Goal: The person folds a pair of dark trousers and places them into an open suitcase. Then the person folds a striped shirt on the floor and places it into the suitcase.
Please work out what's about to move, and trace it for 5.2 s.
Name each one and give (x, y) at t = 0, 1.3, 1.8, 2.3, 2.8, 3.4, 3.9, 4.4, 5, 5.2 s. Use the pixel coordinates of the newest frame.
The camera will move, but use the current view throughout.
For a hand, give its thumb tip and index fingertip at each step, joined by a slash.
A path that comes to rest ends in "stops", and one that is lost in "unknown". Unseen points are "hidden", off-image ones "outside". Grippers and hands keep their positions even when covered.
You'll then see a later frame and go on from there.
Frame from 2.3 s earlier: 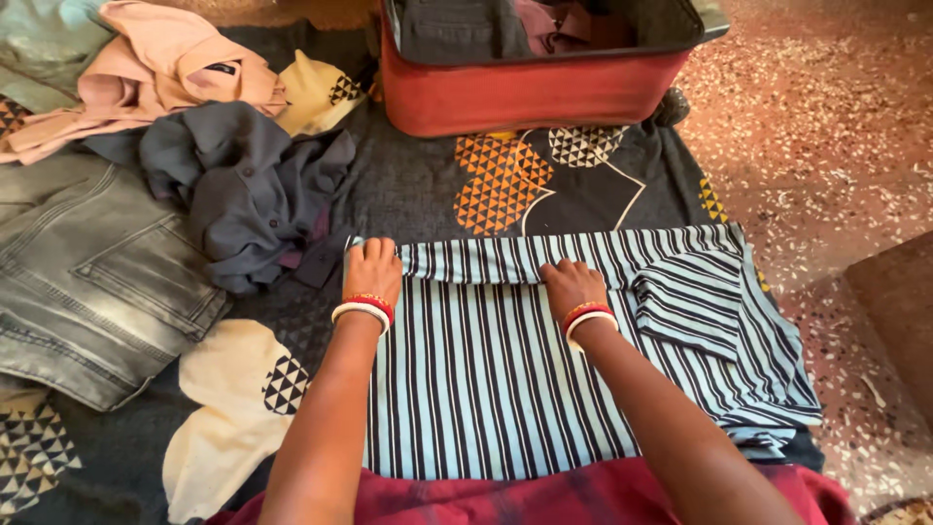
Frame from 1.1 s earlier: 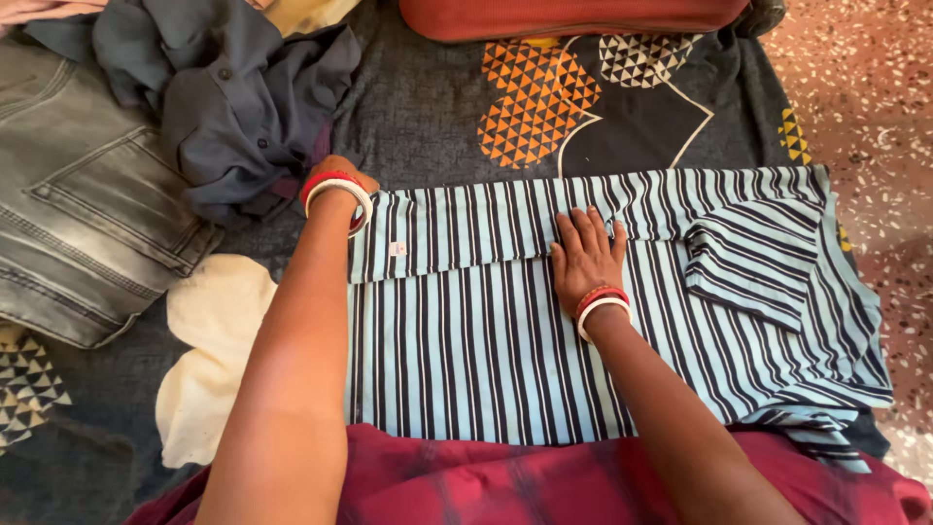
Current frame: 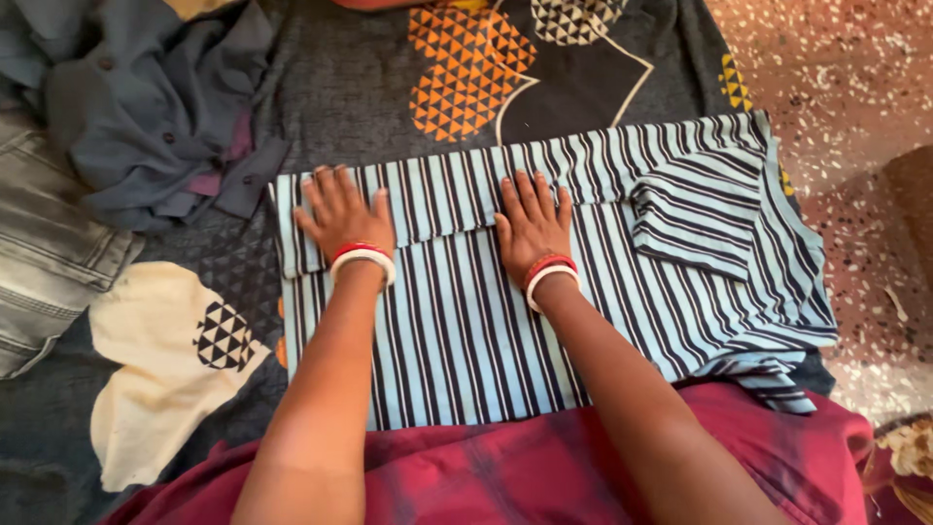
light blue and black striped shirt: (547, 277) (527, 279) (512, 280) (504, 277) (493, 282) (505, 275) (498, 280) (526, 283) (529, 295) (530, 298)
left hand: (387, 193)/(347, 165) (497, 211)/(484, 175) (490, 213)/(478, 178) (487, 213)/(477, 179) (487, 216)/(477, 179) (484, 215)/(473, 178) (499, 285)/(476, 241) (463, 432)/(449, 357) (394, 431)/(391, 395) (394, 433)/(390, 398)
right hand: (501, 216)/(508, 181) (572, 192)/(579, 164) (663, 168)/(681, 135) (709, 122)/(711, 109) (730, 120)/(734, 121) (700, 171)/(726, 140) (664, 278)/(677, 239) (510, 396)/(498, 356) (544, 416)/(538, 399) (542, 415)/(543, 397)

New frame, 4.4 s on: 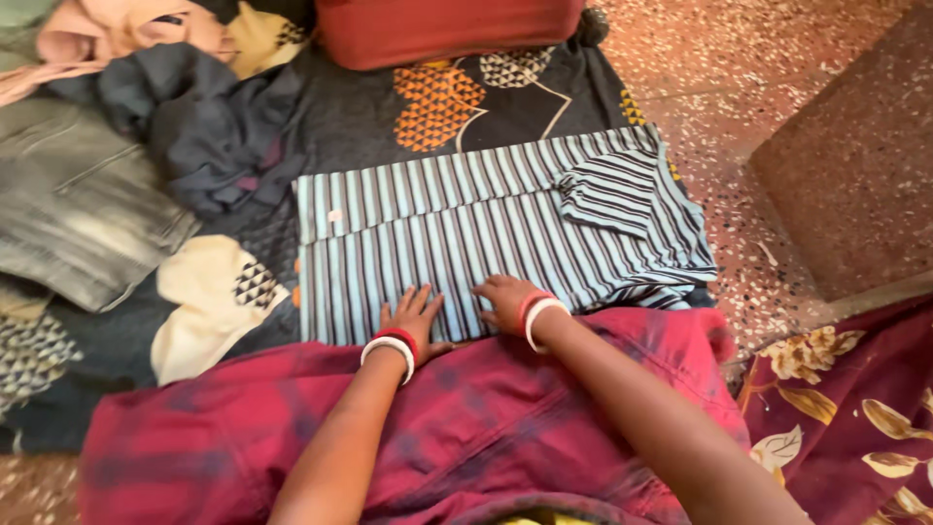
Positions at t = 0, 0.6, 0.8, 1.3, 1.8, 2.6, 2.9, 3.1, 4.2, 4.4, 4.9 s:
light blue and black striped shirt: (496, 241) (496, 243) (496, 244) (498, 235) (502, 229) (497, 218) (499, 218) (498, 220) (500, 214) (496, 219) (485, 220)
left hand: (449, 347)/(439, 293) (397, 348)/(395, 323) (397, 349)/(394, 326) (382, 332)/(384, 319) (316, 305)/(320, 297) (312, 268)/(318, 258) (314, 262)/(320, 255) (319, 261)/(320, 256) (412, 275)/(396, 243) (412, 278)/(394, 247) (517, 273)/(513, 241)
right hand: (485, 319)/(476, 293) (507, 324)/(504, 315) (505, 318)/(506, 309) (509, 297)/(511, 295) (535, 292)/(533, 280) (557, 230)/(552, 224) (552, 223)/(549, 218) (550, 223)/(547, 218) (487, 260)/(498, 225) (504, 258)/(514, 228) (623, 279)/(642, 257)

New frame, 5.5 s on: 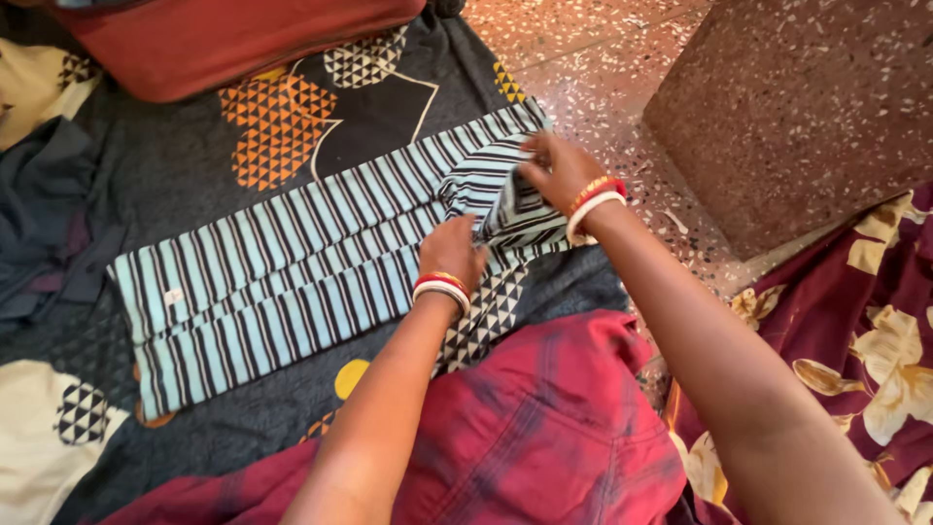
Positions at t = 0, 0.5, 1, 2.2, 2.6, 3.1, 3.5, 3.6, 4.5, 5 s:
light blue and black striped shirt: (357, 251) (368, 254) (373, 254) (382, 262) (378, 259) (380, 255) (385, 259) (387, 256) (381, 246) (392, 245)
left hand: (484, 250)/(472, 219) (507, 213)/(493, 197) (497, 193)/(493, 191) (453, 199)/(431, 194) (439, 192)/(426, 185) (493, 222)/(480, 191) (465, 233)/(452, 204) (435, 241)/(423, 224) (311, 296)/(298, 273) (261, 306)/(256, 299)
right hand: (529, 169)/(532, 153) (562, 182)/(574, 166) (565, 174)/(569, 166) (513, 160)/(519, 150) (503, 128)/(505, 125) (491, 188)/(490, 159) (533, 184)/(544, 153) (516, 184)/(532, 153) (399, 249)/(406, 204) (393, 296)/(411, 247)

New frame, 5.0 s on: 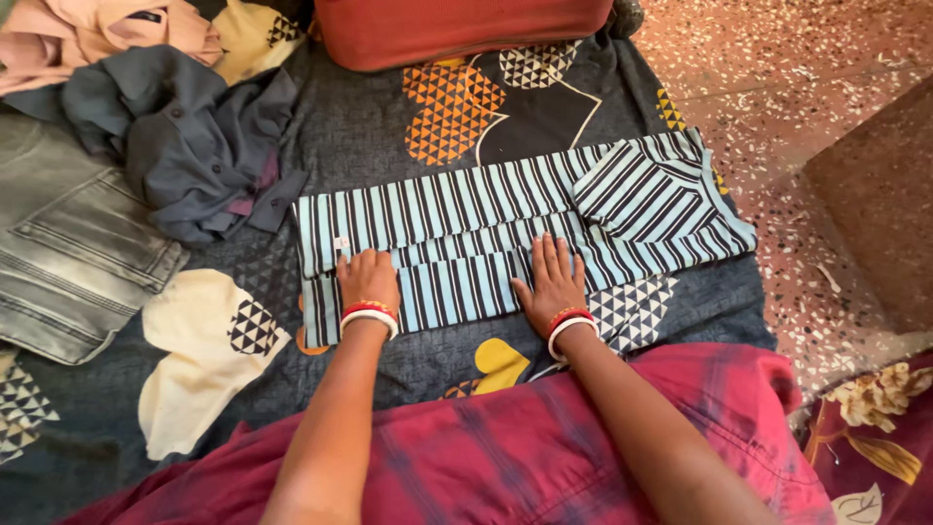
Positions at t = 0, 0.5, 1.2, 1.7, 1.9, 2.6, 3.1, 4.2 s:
left hand: (394, 269)/(389, 262) (414, 267)/(404, 260) (430, 296)/(411, 258) (332, 311)/(325, 275) (365, 327)/(364, 289) (322, 320)/(304, 293) (322, 335)/(306, 333) (386, 316)/(374, 280)
right hand: (516, 280)/(540, 237) (513, 276)/(537, 236) (517, 277)/(527, 240) (472, 301)/(476, 259) (427, 335)/(422, 295) (432, 327)/(434, 290) (398, 341)/(393, 309) (461, 300)/(462, 264)

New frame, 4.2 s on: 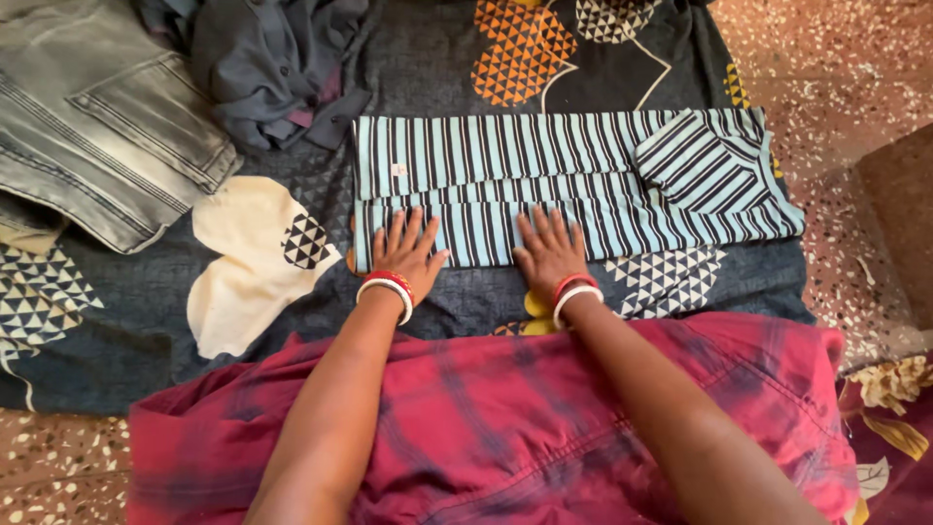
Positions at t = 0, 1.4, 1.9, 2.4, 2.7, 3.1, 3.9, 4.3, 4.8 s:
light blue and black striped shirt: (571, 187) (559, 197) (586, 196) (590, 193) (590, 193) (576, 191) (556, 184) stops
left hand: (443, 256)/(435, 218) (569, 257)/(556, 214) (577, 262)/(563, 217) (450, 269)/(424, 230) (383, 241)/(364, 215) (353, 198)/(359, 205) (371, 201)/(360, 204) (369, 194)/(377, 191) (352, 195)/(354, 193)
right hand: (519, 251)/(524, 216) (646, 198)/(644, 197) (613, 211)/(615, 204) (495, 266)/(507, 227) (431, 302)/(438, 260) (402, 242)/(400, 212) (363, 223)/(376, 183) (373, 209)/(379, 183) (396, 197)/(396, 178)

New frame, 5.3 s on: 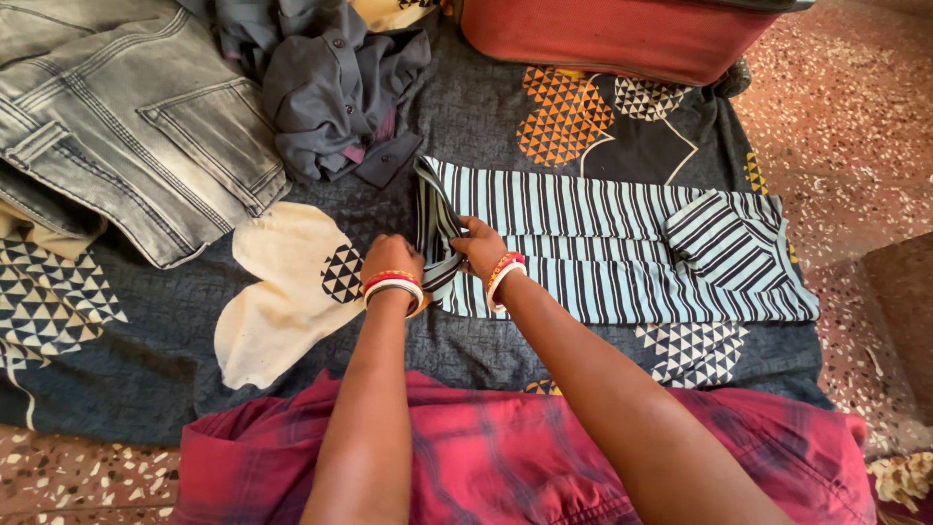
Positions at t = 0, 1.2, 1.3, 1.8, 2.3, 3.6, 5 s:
light blue and black striped shirt: (605, 248) (643, 270) (644, 264) (666, 260) (677, 259) (657, 260) (646, 254)
left hand: (416, 255)/(410, 255) (505, 267)/(490, 228) (531, 279)/(516, 238) (560, 308)/(543, 260) (552, 292)/(543, 255) (566, 256)/(544, 217) (538, 244)/(503, 213)
right hand: (454, 242)/(449, 224) (577, 245)/(578, 223) (609, 263)/(611, 243) (613, 285)/(623, 257) (597, 268)/(609, 240) (596, 195)/(602, 174) (634, 257)/(637, 235)

